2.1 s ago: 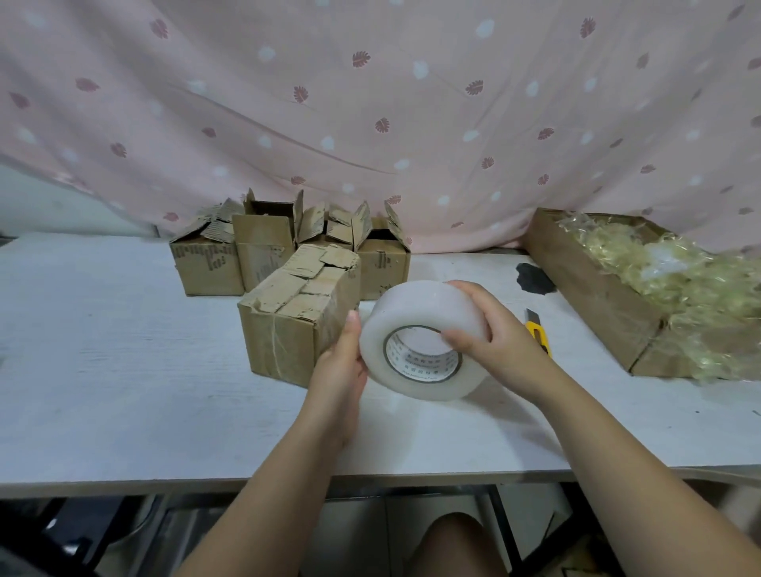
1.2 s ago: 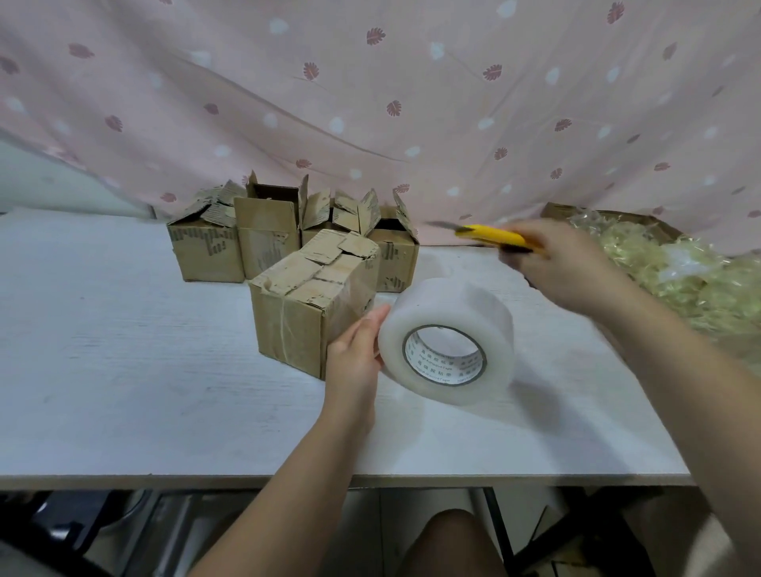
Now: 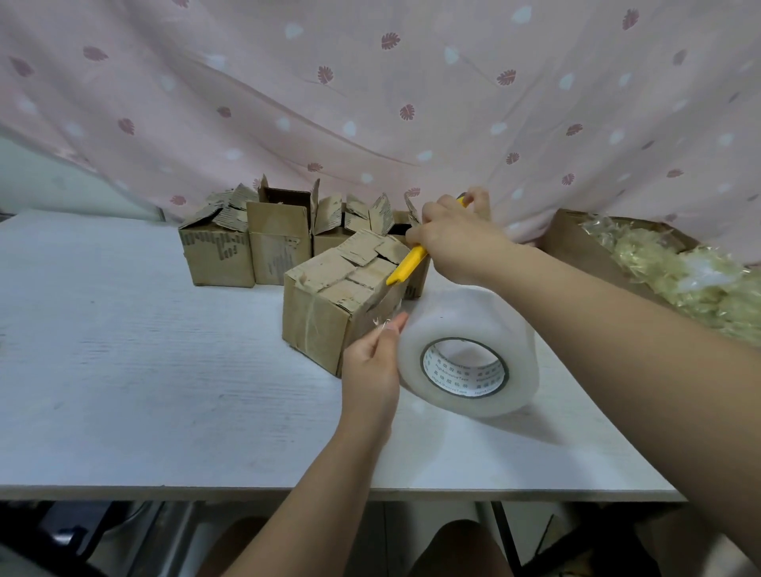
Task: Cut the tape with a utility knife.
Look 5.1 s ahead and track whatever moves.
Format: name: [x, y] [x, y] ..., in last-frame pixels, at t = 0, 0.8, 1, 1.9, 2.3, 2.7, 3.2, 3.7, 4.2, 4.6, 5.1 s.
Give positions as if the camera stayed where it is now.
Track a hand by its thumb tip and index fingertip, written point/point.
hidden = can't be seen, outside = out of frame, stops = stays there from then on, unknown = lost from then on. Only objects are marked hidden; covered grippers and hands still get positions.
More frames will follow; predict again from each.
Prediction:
roll of clear packing tape: [467, 352] [467, 355] [466, 353] [465, 351] [463, 352] [467, 356] [472, 367] [476, 358] [475, 359] [485, 361] [484, 363]
yellow utility knife: [419, 253] [414, 246] [416, 248] [434, 231] [398, 257] [395, 251] [406, 246] [512, 232] [548, 350] [590, 373] [590, 373]
left hand: [393, 322]/[422, 310] [398, 318]/[418, 323] [396, 321]/[416, 314] [393, 312]/[421, 317] [396, 316]/[422, 326] [396, 320]/[419, 309] [402, 324]/[427, 315] [407, 322]/[434, 317] [407, 329]/[413, 310] [419, 313]/[385, 283] [416, 297]/[429, 294]
right hand: [449, 239]/[411, 242] [436, 224]/[423, 234] [445, 228]/[426, 237] [466, 216]/[458, 226] [432, 233]/[415, 239] [422, 223]/[410, 227] [425, 221]/[418, 229] [478, 254]/[488, 266] [526, 348]/[522, 337] [544, 286]/[527, 298] [435, 347]/[435, 284]

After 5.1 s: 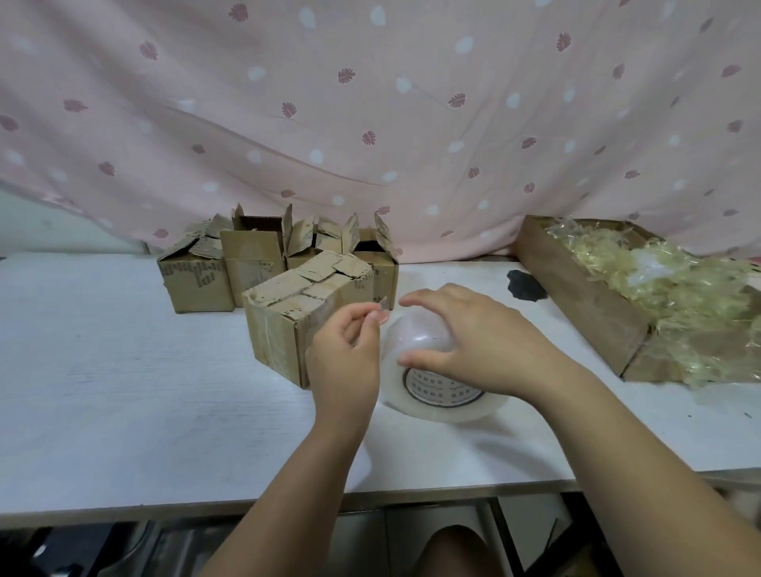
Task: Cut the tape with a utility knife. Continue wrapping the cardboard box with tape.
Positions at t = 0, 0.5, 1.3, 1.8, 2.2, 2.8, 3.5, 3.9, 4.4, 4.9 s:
roll of clear packing tape: [440, 366] [456, 371] [430, 358] [404, 341] [400, 336] [438, 304] [392, 260] [418, 278] [412, 292] [415, 307]
closed small cardboard box: [302, 314] [302, 314] [302, 314] [302, 314] [302, 314] [302, 314] [302, 314] [302, 314] [302, 314] [300, 330]
left hand: [375, 309]/[385, 305] [385, 297]/[396, 290] [357, 230]/[364, 230] [331, 259]/[334, 265] [317, 252]/[323, 252] [319, 252]/[326, 250] [283, 264]/[268, 226] [280, 277]/[260, 233] [273, 288]/[250, 250] [276, 294]/[258, 263]
right hand: [391, 354]/[392, 295] [402, 334]/[401, 320] [400, 300]/[401, 309] [389, 308]/[400, 278] [399, 367]/[427, 330] [458, 336]/[477, 298] [416, 252]/[426, 187] [447, 263]/[440, 203] [445, 292]/[439, 235] [445, 302]/[444, 251]

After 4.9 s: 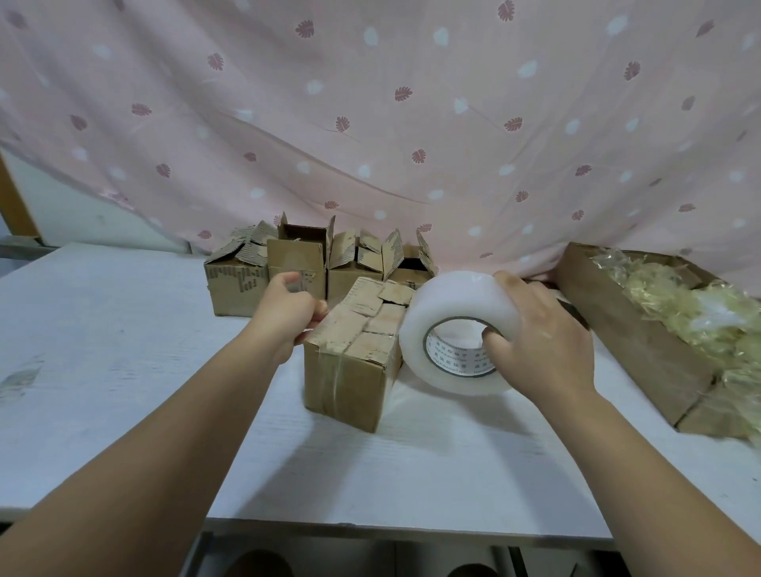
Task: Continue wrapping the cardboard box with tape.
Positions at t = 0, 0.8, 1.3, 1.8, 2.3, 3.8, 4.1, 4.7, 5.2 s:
roll of clear packing tape: [460, 333] [452, 349] [450, 350] [448, 359] [449, 361] [383, 294] [412, 288] [486, 314] [485, 344]
closed small cardboard box: [354, 353] [358, 354] [359, 364] [365, 366] [370, 366] [388, 404] [387, 402] [386, 387] [394, 388]
left hand: [318, 306]/[302, 274] [331, 326]/[352, 318] [388, 317]/[368, 294] [423, 356]/[367, 279] [389, 343]/[366, 284] [371, 365]/[364, 319] [367, 366]/[363, 315] [369, 361]/[366, 317] [365, 356]/[372, 310]
right hand: [492, 331]/[495, 278] [479, 348]/[496, 297] [477, 347]/[495, 295] [474, 362]/[494, 312] [451, 372]/[518, 332] [395, 317]/[403, 310] [421, 312]/[424, 305] [503, 305]/[510, 307] [493, 343]/[507, 343]

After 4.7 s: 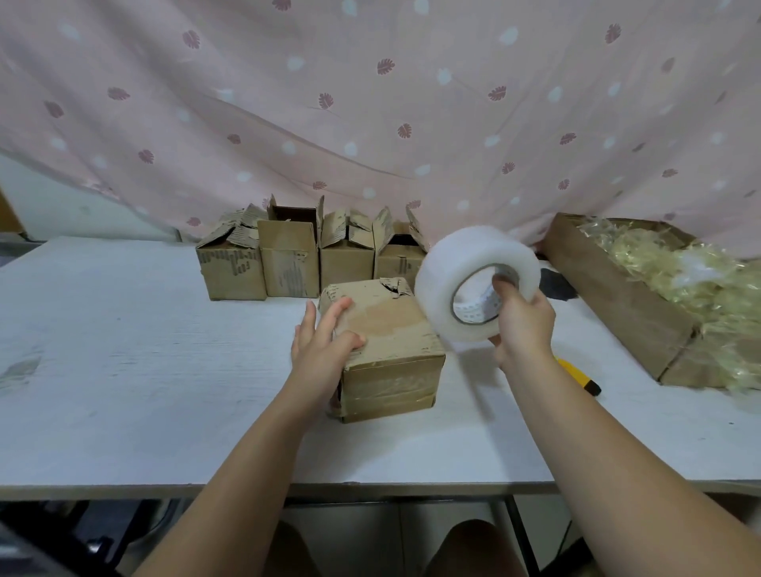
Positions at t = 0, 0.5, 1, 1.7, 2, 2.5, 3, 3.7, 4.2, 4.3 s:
roll of clear packing tape: [477, 283] [477, 312] [471, 312] [413, 243] [419, 243] [348, 244] [332, 245] [383, 241] [456, 298] [456, 303]
closed small cardboard box: [382, 347] [384, 348] [371, 340] [366, 347] [367, 340] [345, 357] [337, 356] [342, 349] [343, 339] [343, 339]
left hand: [365, 331]/[360, 290] [361, 328]/[366, 284] [441, 335]/[398, 292] [316, 271]/[320, 275] [333, 309]/[349, 323] [308, 317]/[318, 263] [321, 323]/[321, 284] [331, 317]/[334, 285] stops
right hand: [492, 273]/[500, 274] [485, 311]/[498, 310] [478, 317]/[501, 305] [432, 226]/[445, 216] [417, 263]/[447, 239] [357, 266]/[371, 260] [344, 269]/[365, 257] [403, 258]/[410, 247] [477, 301]/[480, 285] [477, 308]/[482, 288]

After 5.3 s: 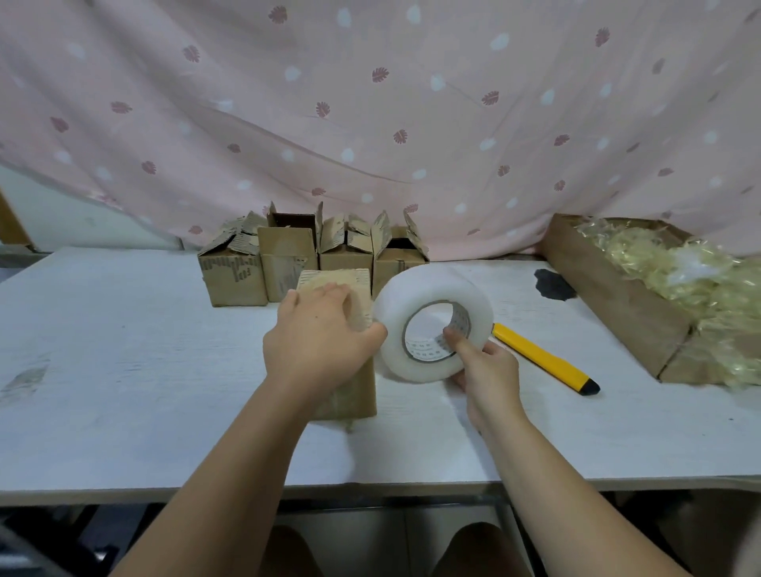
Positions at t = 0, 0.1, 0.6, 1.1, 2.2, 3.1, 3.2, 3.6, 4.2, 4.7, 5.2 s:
roll of clear packing tape: [432, 322] [434, 321] [419, 260] [374, 266] [436, 265] [446, 265] [441, 262] [428, 259] [407, 250] [418, 248] [433, 240]
closed small cardboard box: [338, 344] [339, 342] [381, 352] [377, 366] [383, 353] [389, 354] [391, 354] [390, 357] [392, 360] [396, 357] [399, 356]
left hand: [375, 317]/[345, 277] [376, 315]/[349, 274] [357, 308]/[334, 285] [365, 323]/[343, 294] [363, 327]/[341, 290] [370, 330]/[347, 291] [372, 329]/[346, 291] [374, 330]/[347, 293] [379, 333]/[353, 297] [385, 330]/[357, 294] [388, 332]/[354, 287]
right hand: [438, 330]/[440, 338] [443, 326]/[443, 333] [438, 275]/[439, 274] [374, 293]/[387, 278] [455, 268]/[462, 254] [463, 251]/[448, 275] [459, 252]/[434, 281] [452, 250]/[421, 272] [430, 233]/[406, 265] [441, 237]/[411, 266] [452, 219]/[438, 242]

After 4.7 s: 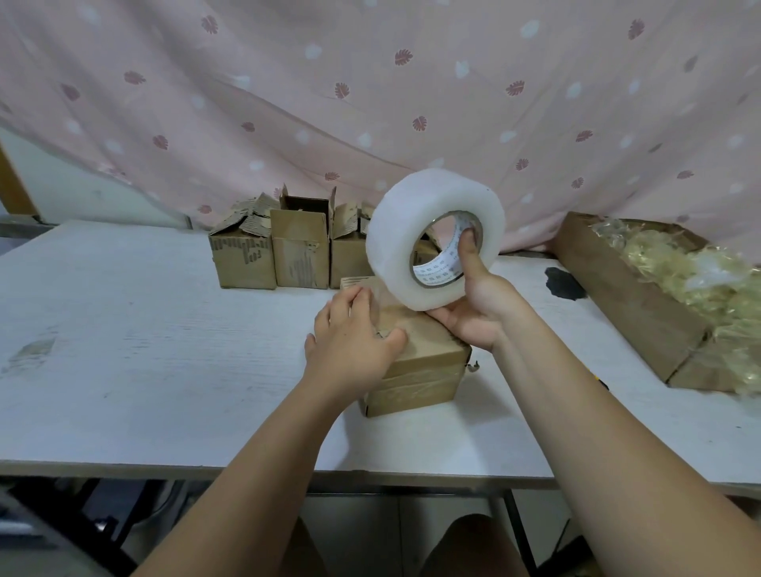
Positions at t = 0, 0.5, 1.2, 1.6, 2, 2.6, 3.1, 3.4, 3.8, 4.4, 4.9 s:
roll of clear packing tape: [435, 239] [452, 231] [493, 260] [510, 294] [504, 304] [498, 301] [460, 276] [430, 244] [388, 244] [422, 237] [457, 296]
closed small cardboard box: [407, 347] [410, 347] [411, 345] [409, 345] [416, 346] [393, 335] [380, 333] [377, 341] [376, 353] [376, 344] [376, 337]
left hand: [397, 320]/[369, 282] [400, 322]/[367, 275] [399, 325]/[363, 276] [397, 325]/[363, 277] [406, 319]/[414, 291] [465, 328]/[407, 279] [406, 300]/[370, 257] [369, 302]/[340, 260] [376, 305]/[365, 272] stops
right hand: [460, 228]/[426, 257] [473, 211]/[455, 234] [513, 241]/[507, 256] [515, 282]/[525, 280] [517, 296]/[525, 287] [510, 306]/[528, 303] [452, 300]/[467, 298] [416, 271]/[424, 266] [398, 266]/[398, 257] [437, 250]/[436, 244] [463, 307]/[463, 307]

